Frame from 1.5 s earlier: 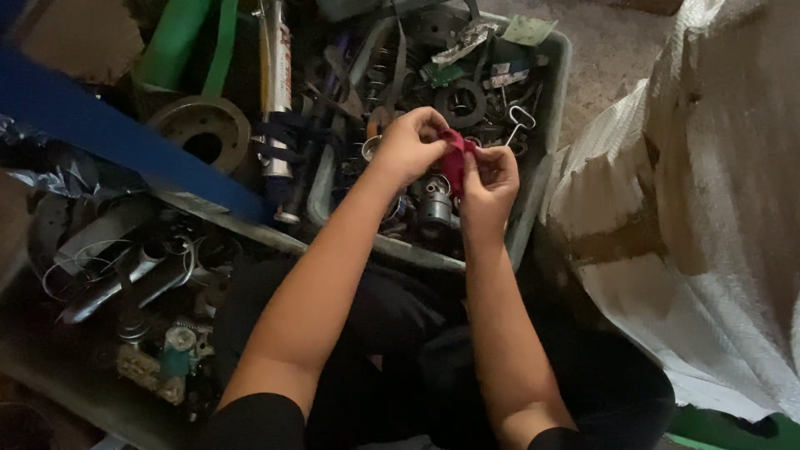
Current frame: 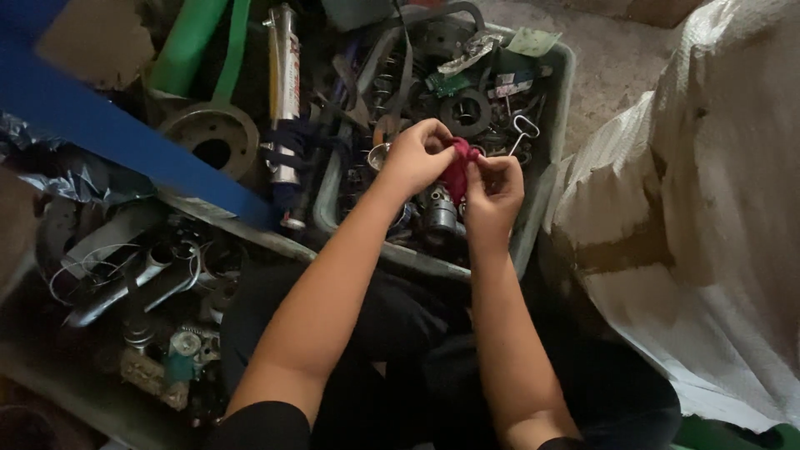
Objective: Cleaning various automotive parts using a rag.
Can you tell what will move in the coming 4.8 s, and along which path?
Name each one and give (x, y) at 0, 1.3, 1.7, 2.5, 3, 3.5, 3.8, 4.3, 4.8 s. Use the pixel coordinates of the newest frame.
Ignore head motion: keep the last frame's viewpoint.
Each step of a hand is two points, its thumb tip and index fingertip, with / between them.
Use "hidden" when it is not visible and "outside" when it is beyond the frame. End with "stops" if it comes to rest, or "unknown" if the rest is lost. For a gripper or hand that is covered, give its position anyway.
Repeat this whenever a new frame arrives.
red rag: (458, 170) (471, 172) (476, 158) (469, 170) (465, 170) (462, 172) (464, 179) (457, 176) (464, 180)
left hand: (456, 150)/(449, 142) (470, 153)/(467, 150) (468, 157)/(466, 130) (457, 162)/(445, 151) (456, 164)/(465, 148) (449, 163)/(455, 158) (464, 178)/(465, 169) (450, 166)/(451, 171) (459, 174)/(459, 171)
right hand: (470, 163)/(480, 163) (484, 165)/(484, 157) (489, 160)/(490, 154) (483, 168)/(487, 161) (475, 171)/(474, 172) (470, 175)/(473, 167) (483, 172)/(477, 173) (465, 180)/(466, 173) (479, 173)/(472, 168)

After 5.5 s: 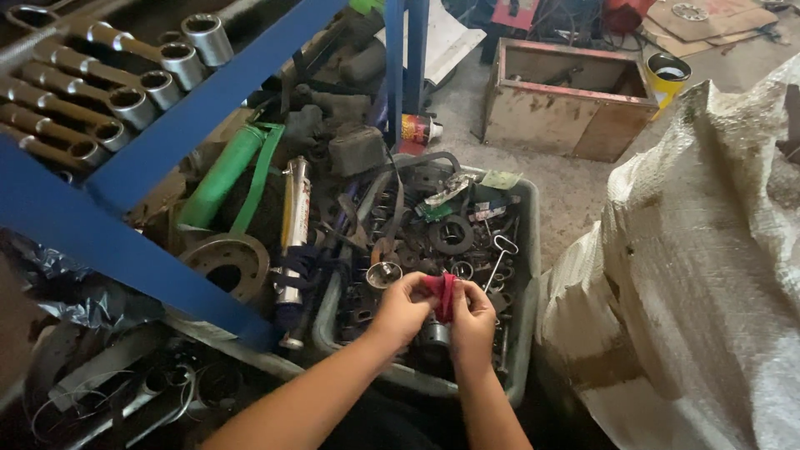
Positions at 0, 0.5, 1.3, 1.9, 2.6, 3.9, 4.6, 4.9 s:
red rag: (441, 294) (433, 276) (453, 285) (418, 281) (447, 282) (466, 296) (437, 295) (431, 303)
curved metal bearing shell: hidden (406, 275) (426, 280) hidden hidden hidden hidden hidden
curved metal bearing shell: hidden hidden hidden hidden hidden (393, 267) (408, 268) (433, 281)
left hand: (439, 296)/(440, 288) (409, 280)/(420, 266) (415, 278)/(415, 272) (420, 267)/(417, 260) (457, 330)/(491, 308) (390, 268)/(388, 261) (397, 263)/(398, 259) (419, 273)/(419, 274)
right hand: (459, 282)/(447, 284) (453, 283)/(451, 278) (456, 282)/(462, 284) (428, 285)/(426, 279) (432, 297)/(439, 271) (479, 276)/(470, 267) (455, 274)/(441, 265) (444, 280)/(431, 273)

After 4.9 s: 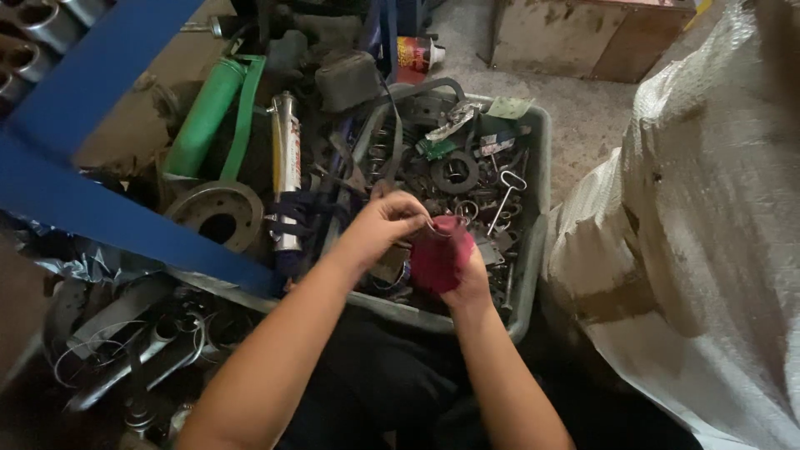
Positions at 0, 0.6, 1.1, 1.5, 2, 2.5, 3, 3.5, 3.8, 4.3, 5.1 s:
red rag: (440, 255) (470, 268) (483, 251) (457, 239) (451, 238) (440, 240) (458, 235) (442, 251) stops
curved metal bearing shell: (441, 231) (459, 259) (446, 241) (425, 234) (447, 217) (434, 216) (425, 230) (430, 238) (427, 243) (433, 232) (429, 240)
left hand: (426, 223)/(426, 224) (438, 251)/(437, 251) (426, 227)/(426, 232) (420, 221)/(417, 220) (428, 219)/(430, 216) (428, 217)/(421, 209) (416, 221)/(415, 217) (427, 237)/(426, 234) (427, 237)/(424, 234) (428, 239)/(426, 235) (419, 234)/(428, 233)
right hand: (454, 230)/(439, 223) (449, 248)/(437, 240) (456, 229)/(461, 217) (435, 248)/(443, 242) (450, 229)/(441, 217) (449, 225)/(438, 211) (443, 240)/(450, 234) (433, 250)/(428, 234) (440, 253)/(428, 235) (434, 255)/(430, 234) (442, 251)/(430, 233)

